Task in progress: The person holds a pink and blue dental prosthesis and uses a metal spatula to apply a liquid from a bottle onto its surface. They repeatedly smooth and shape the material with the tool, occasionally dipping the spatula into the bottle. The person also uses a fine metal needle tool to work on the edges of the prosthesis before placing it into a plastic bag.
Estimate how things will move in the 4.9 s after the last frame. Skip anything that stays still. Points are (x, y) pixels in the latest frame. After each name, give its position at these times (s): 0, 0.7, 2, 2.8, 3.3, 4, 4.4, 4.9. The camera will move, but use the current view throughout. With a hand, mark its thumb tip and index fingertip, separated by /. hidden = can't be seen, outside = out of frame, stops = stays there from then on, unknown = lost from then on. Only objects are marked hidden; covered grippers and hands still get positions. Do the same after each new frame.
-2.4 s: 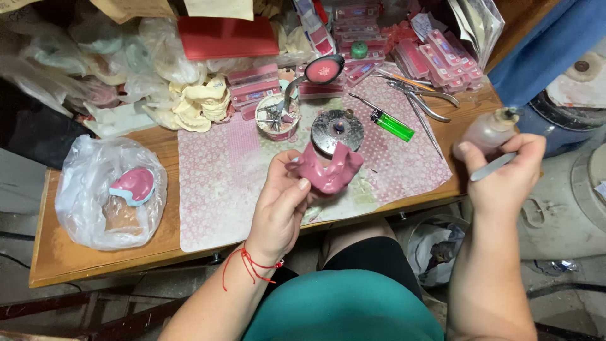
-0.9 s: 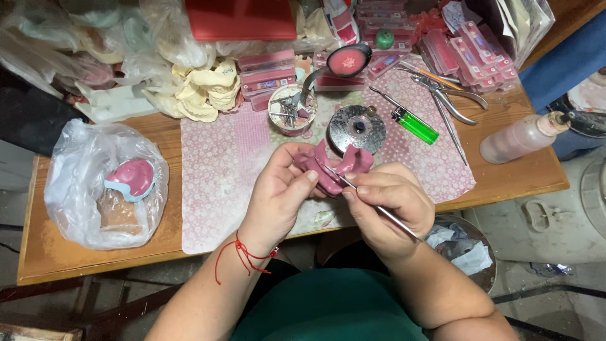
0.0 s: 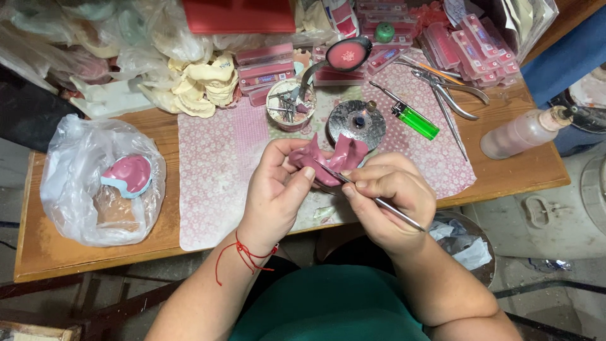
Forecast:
pink and blue dental prosthesis: (327, 163) (328, 159) (334, 166) (339, 185) (330, 193) (335, 205) (330, 198) (352, 208)
metal scalpel-like spatula: (379, 201) (379, 204) (389, 206) (375, 193) (414, 178) (393, 194) (458, 158) (415, 222)
twisted pink wax strip: hidden hidden hidden hidden (358, 181) (366, 187) (430, 146) (444, 165)
left hand: (312, 170)/(307, 143) (314, 171)/(307, 144) (319, 175)/(317, 149) (333, 182)/(333, 145) (328, 175)/(338, 153) (343, 198)/(348, 179) (335, 185)/(342, 171) (341, 198)/(328, 179)
right hand: (342, 183)/(356, 190) (348, 188)/(360, 196) (355, 200)/(367, 206) (333, 203)/(368, 180) (370, 184)/(406, 169) (360, 190)/(386, 193) (435, 150)/(459, 154) (362, 227)/(406, 218)

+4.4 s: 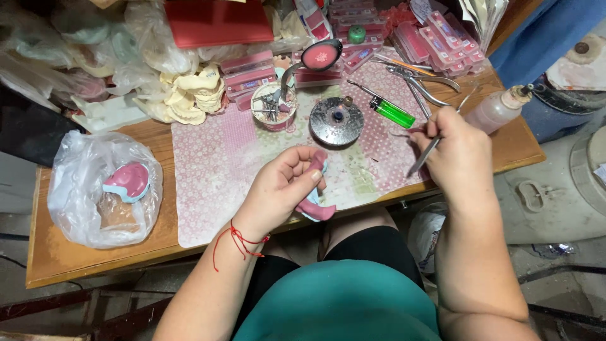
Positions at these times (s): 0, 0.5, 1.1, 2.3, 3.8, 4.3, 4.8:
pink and blue dental prosthesis: (315, 187) (334, 191) (324, 194) (285, 169) (312, 174) (318, 165) (316, 166)
metal scalpel-like spatula: (435, 142) (392, 200) (393, 221) (375, 198) (503, 138) (395, 201) (389, 203)
translucent plastic bottle with nozzle: (496, 111) (496, 111) (496, 111) (496, 111) (489, 112) (359, 185) (352, 188)
twisted pink wax strip: (408, 134) (414, 144) stops
left hand: (319, 173)/(325, 161) (322, 182)/(308, 166) (316, 195)/(304, 173) (291, 182)/(261, 136) (325, 189)/(302, 149) (321, 179)/(309, 146) (319, 182)/(306, 148)
right hand: (413, 137)/(434, 138) (344, 208)/(384, 196) (341, 215)/(384, 228) (336, 197)/(367, 195) (471, 121)/(516, 125) (349, 213)/(389, 200) (345, 212)/(383, 203)

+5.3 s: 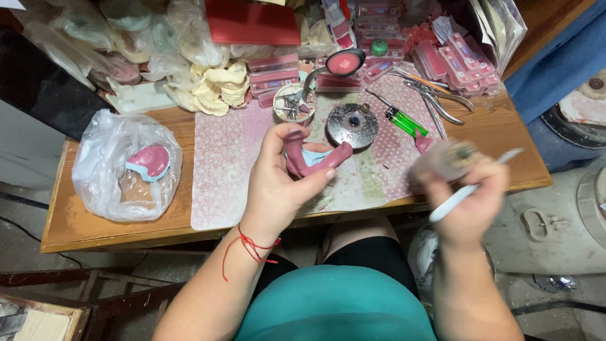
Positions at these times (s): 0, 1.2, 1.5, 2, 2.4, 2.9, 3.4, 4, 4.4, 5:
pink and blue dental prosthesis: (314, 159) (316, 160) (317, 161) (320, 162) (319, 164) (317, 165) (312, 169) (306, 175) stops
metal scalpel-like spatula: (470, 189) (392, 191) (382, 197) (365, 194) (373, 194) (376, 196) (378, 208) (380, 222) (380, 226) (395, 215)
translucent plastic bottle with nozzle: (442, 165) (501, 136) stops
left hand: (333, 174)/(305, 137) (323, 163)/(312, 146) (320, 166)/(315, 146) (321, 169)/(318, 148) (322, 170)/(318, 149) (326, 170)/(313, 153) (334, 178)/(306, 151) (334, 178)/(302, 163) (331, 175)/(302, 166) (328, 174)/(299, 164)
right hand: (426, 175)/(468, 180) (367, 182)/(365, 171) (349, 181)/(352, 176) (333, 178)/(341, 185) (338, 178)/(347, 183) (346, 183)/(356, 190) (348, 191)/(359, 198) (353, 207)/(366, 210) (353, 207)/(367, 213) (361, 201)/(374, 203)

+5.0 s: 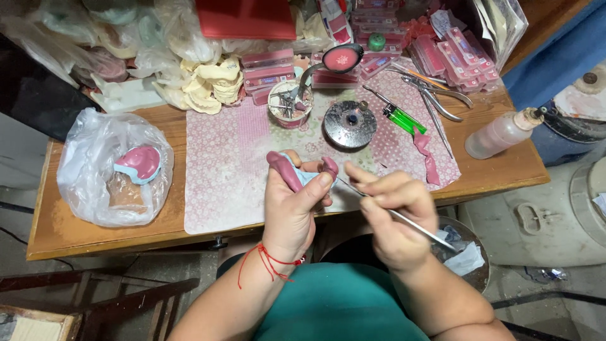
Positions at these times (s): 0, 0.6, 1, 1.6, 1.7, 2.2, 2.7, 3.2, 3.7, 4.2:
pink and blue dental prosthesis: (301, 173) (317, 185) (301, 182) (314, 179) (329, 189) (358, 229) (353, 230) (348, 223) (338, 180) (343, 163)
metal scalpel-like spatula: (398, 216) (391, 209) (453, 200) (519, 250) (526, 261) (408, 239) (414, 237) (419, 236) (527, 208) (445, 206)
translucent plastic bottle with nozzle: (501, 134) (501, 134) (501, 134) (501, 134) (501, 134) (501, 134) (501, 134) (501, 134) (501, 134) (427, 167)
left hand: (327, 173)/(298, 163) (342, 192)/(309, 172) (330, 187)/(295, 170) (331, 191)/(311, 169) (343, 198)/(324, 178) (364, 221)/(354, 232) (360, 219)/(345, 231) (367, 213)/(350, 207) (349, 197)/(334, 159) (338, 166)/(340, 140)
right hand: (363, 202)/(376, 204) (351, 186)/(378, 195) (412, 162)/(449, 168) (504, 236)/(512, 233) (490, 222)/(511, 235) (365, 210)/(397, 220) (367, 220)/(400, 226) (371, 217)/(406, 223) (526, 160)/(547, 187) (413, 189)/(452, 179)

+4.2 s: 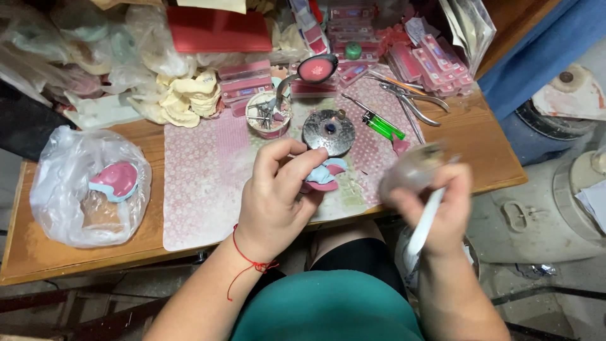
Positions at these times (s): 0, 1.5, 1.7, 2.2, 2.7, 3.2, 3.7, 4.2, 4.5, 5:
pink and blue dental prosthesis: (324, 174) (310, 172) (316, 179) (316, 184) (317, 185) (319, 189) (316, 185) (315, 181) (317, 197) (277, 150)
metal scalpel-like spatula: (430, 213) (528, 195) (470, 215) (378, 217) (370, 215) (377, 216) (375, 222) (376, 227) (399, 237) (355, 219)
translucent plastic bottle with nozzle: (410, 174) (470, 131) stops
left hand: (320, 177)/(319, 152) (332, 194)/(319, 147) (328, 198)/(326, 161) (326, 198)/(321, 168) (319, 201)/(325, 167) (317, 202)/(328, 172) (320, 198)/(323, 168) (324, 195)/(319, 163) (330, 187)/(323, 181) (297, 158)/(264, 137)
right hand: (397, 196)/(435, 185) (545, 186)/(539, 158) (449, 186)/(443, 171) (341, 206)/(349, 202) (330, 199)/(345, 207) (340, 202)/(352, 209) (336, 203)/(349, 212) (341, 207)/(354, 215) (359, 214)/(375, 220) (327, 219)/(349, 201)

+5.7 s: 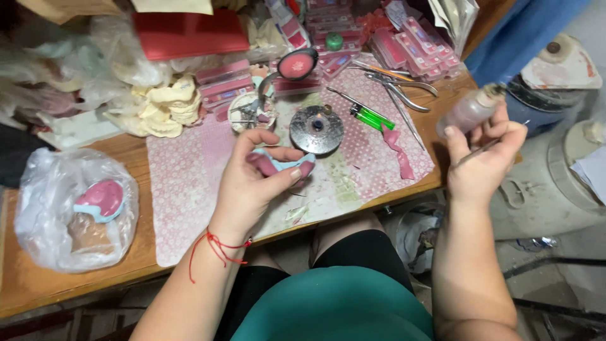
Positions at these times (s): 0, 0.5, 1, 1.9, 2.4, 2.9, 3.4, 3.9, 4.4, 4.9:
pink and blue dental prosthesis: (282, 166) (290, 179) (332, 201) (333, 210) (317, 187) (301, 174) (269, 166) (271, 165) (286, 175) (289, 174)
metal scalpel-like spatula: (489, 145) (497, 158) (398, 219) (487, 149) (470, 161) (388, 223) (400, 185) (386, 185) (370, 216) (375, 218)
translucent plastic bottle with nozzle: (470, 111) (467, 117) (467, 117) (466, 115) (455, 131) (352, 199) (362, 180) (346, 174) (333, 192) (336, 191)
left hand: (302, 172)/(277, 146) (303, 195)/(289, 157) (341, 222)/(317, 170) (354, 236)/(342, 193) (336, 218)/(316, 168) (325, 195)/(292, 154) (293, 183)/(253, 147) (295, 183)/(258, 148) (302, 190)/(271, 162) (308, 192)/(277, 158)
right hand: (451, 128)/(492, 136) (476, 138)/(500, 154) (348, 207)/(388, 202) (451, 133)/(495, 126) (438, 145)/(483, 147) (345, 219)/(391, 212) (364, 179)/(387, 170) (345, 184)/(371, 172) (328, 217)/(372, 210) (332, 212)/(374, 212)

